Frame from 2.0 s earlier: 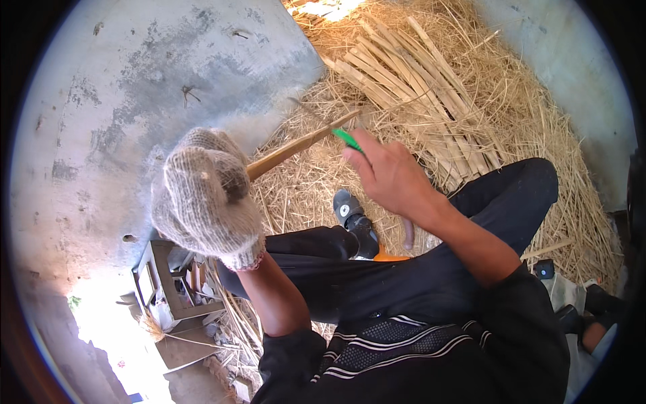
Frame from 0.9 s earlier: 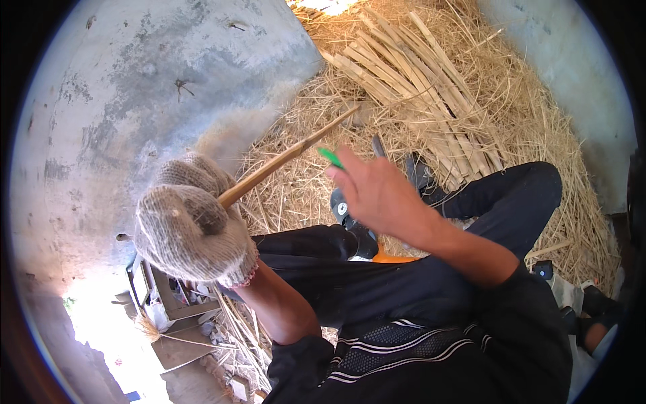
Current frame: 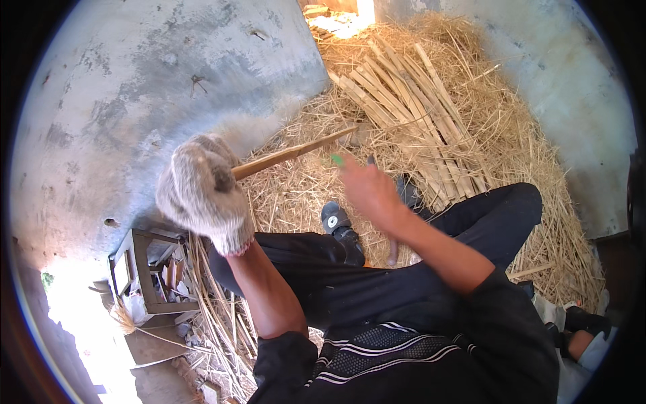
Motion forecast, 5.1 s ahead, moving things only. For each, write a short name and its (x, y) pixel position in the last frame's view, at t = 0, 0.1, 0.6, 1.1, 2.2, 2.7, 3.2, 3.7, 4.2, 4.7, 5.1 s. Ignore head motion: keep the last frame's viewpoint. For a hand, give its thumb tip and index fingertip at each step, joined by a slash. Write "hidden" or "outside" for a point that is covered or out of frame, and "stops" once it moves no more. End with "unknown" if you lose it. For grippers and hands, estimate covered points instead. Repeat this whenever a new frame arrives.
bamboo strip: (286, 155) (286, 149) (294, 135) (296, 134) (266, 150) (267, 141) (263, 148) (270, 152) (287, 145) (274, 157) (277, 160)
green-handled knife: (335, 158) (404, 179) (321, 149) (320, 145) (312, 148) (333, 136) (314, 143) (319, 154) (363, 165) (332, 146) (305, 167)
left hand: (200, 152)/(216, 186) (195, 141)/(215, 167) (149, 122)/(199, 153) (158, 142)/(192, 170) (154, 169)/(196, 193) (149, 166)/(189, 189) (143, 173)/(181, 200) (148, 136)/(177, 166) (150, 137)/(184, 175) (150, 166)/(185, 191) (159, 165)/(198, 193)
right hand: (344, 180)/(348, 163) (395, 182)/(398, 171) (330, 176)/(331, 162) (329, 165)/(334, 162) (325, 165)/(330, 162) (340, 150)/(343, 146) (322, 156)/(324, 149) (327, 168)/(332, 167) (357, 172)/(363, 167) (343, 164)/(348, 166) (319, 185)/(327, 184)

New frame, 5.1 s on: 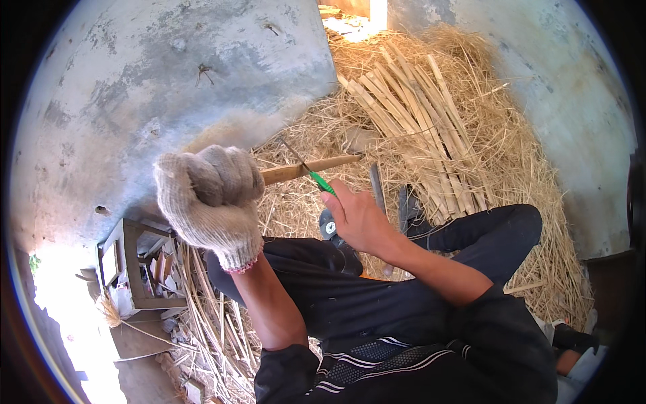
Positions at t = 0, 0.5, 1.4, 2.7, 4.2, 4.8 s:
bamboo strip: (298, 171) (284, 175) (301, 174) (308, 169) (340, 183) (344, 181)
green-handled knife: (313, 175) (291, 170) (336, 174) (399, 186) (347, 188) (353, 186)
left hand: (162, 165)/(205, 200) (149, 161)/(187, 198) (160, 163)/(202, 196) (188, 165)/(226, 141) (275, 192)/(244, 175) (272, 187)/(249, 165)
right hand: (327, 195)/(334, 195) (308, 194)/(315, 185) (336, 192)/(343, 194) (396, 191)/(401, 193) (354, 223)/(363, 208) (357, 216)/(367, 209)

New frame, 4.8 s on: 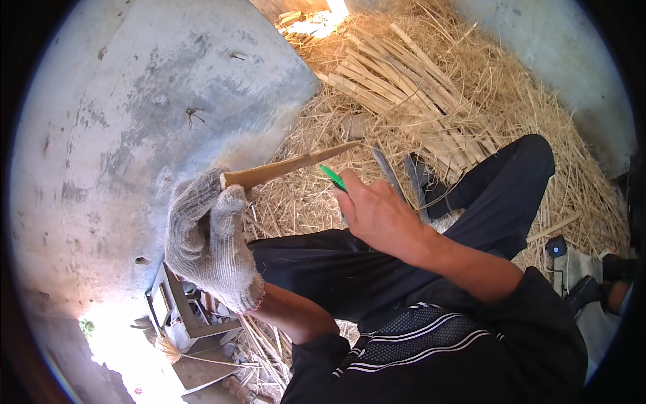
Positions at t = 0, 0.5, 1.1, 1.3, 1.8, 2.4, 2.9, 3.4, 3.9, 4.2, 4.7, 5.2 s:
bamboo strip: (288, 166) (287, 167) (290, 172) (295, 175) (289, 182) (295, 179) (295, 184) (300, 183) (298, 186) (294, 183) (281, 182) (280, 192)
green-handled knife: (325, 169) (336, 161) (269, 196) (313, 184) (329, 186) (286, 201) (280, 202) (297, 207) (314, 197) (315, 189) (398, 165) (317, 195)
left hand: (233, 188)/(212, 177) (230, 189)/(215, 181) (246, 197)/(228, 191) (250, 203)/(228, 196) (247, 208)/(225, 202) (254, 202)/(236, 198) (252, 211)/(234, 205) (252, 213)/(236, 210) (253, 220)/(237, 214) (242, 211)/(229, 206) (240, 200)/(221, 194) (252, 223)/(229, 221)
right hand: (336, 194)/(346, 185) (351, 188)/(362, 183) (304, 245)/(317, 225) (330, 218)/(343, 208) (343, 211)/(356, 203) (315, 238)/(329, 227) (311, 243)/(322, 224) (319, 246)/(332, 235) (336, 230)/(348, 219) (333, 219)/(344, 208) (399, 170)/(403, 164) (329, 226)/(341, 214)

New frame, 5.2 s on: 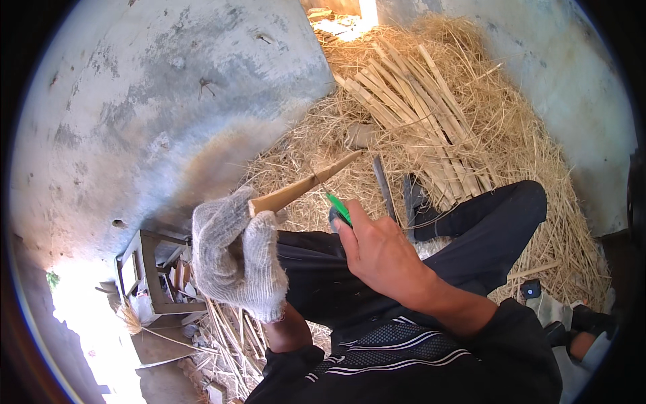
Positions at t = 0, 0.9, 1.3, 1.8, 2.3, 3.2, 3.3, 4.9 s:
bamboo strip: (305, 186) (300, 183) (303, 189) (313, 195) (322, 200) (331, 193) (324, 196) (344, 208)
green-handled knife: (329, 196) (335, 180) (331, 200) (317, 210) (310, 217) (352, 201) (342, 204) (314, 236)
left hand: (268, 212)/(244, 204) (241, 213)/(226, 201) (241, 220)/(226, 207) (263, 224)/(244, 210) (273, 231)/(251, 220) (280, 209)/(258, 199) (275, 217)/(254, 205) (305, 242)/(280, 235)
right hand: (336, 229)/(349, 219) (349, 206)/(357, 197) (348, 227)/(354, 214) (328, 234)/(345, 224) (327, 255)/(337, 240) (363, 223)/(373, 217) (352, 234)/(364, 227) (326, 274)/(342, 254)

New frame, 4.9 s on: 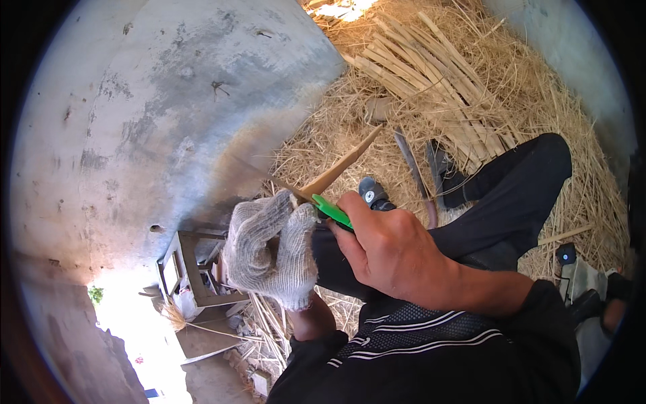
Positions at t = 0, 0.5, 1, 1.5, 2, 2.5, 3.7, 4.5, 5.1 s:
bamboo strip: (338, 169) (343, 172) (327, 171) (331, 166) (332, 151) (342, 159) (351, 163) (347, 162) (353, 165)
green-handled knife: (316, 200) (326, 213) (391, 168) (312, 208) (399, 196) (328, 208) (336, 197) (346, 183) (371, 185)
left hand: (307, 205)/(281, 200) (315, 208)/(291, 202) (308, 200)/(283, 200) (301, 206)/(276, 198) (306, 196)/(280, 183) (312, 205)/(281, 190) (314, 202)/(293, 195) (312, 199)/(292, 189) (313, 200)/(297, 195)
right hand: (331, 235)/(345, 215) (343, 249)/(358, 228) (395, 199)/(402, 190) (331, 252)/(347, 232) (399, 214)/(407, 208) (340, 240)/(365, 232) (348, 223)/(364, 215) (346, 232)/(363, 217) (367, 215)/(379, 204)

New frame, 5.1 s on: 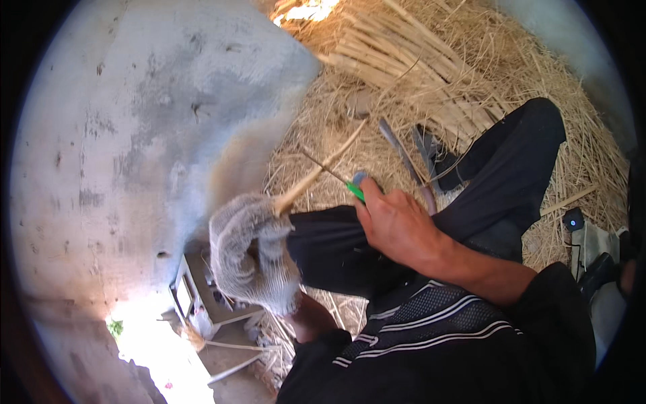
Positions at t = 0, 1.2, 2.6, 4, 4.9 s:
bamboo strip: (316, 172) (298, 164) (323, 152) (322, 153) (305, 159)
green-handled knife: (349, 185) (338, 164) (347, 143) (356, 167) (341, 166)
left hand: (281, 213)/(266, 210) (250, 203)/(236, 193) (276, 129)/(283, 140) (285, 183)/(262, 171) (261, 195)/(242, 184)
right hand: (349, 216)/(360, 203) (351, 184)/(364, 179) (353, 149)/(360, 139) (363, 187)/(366, 175) (342, 186)/(352, 178)

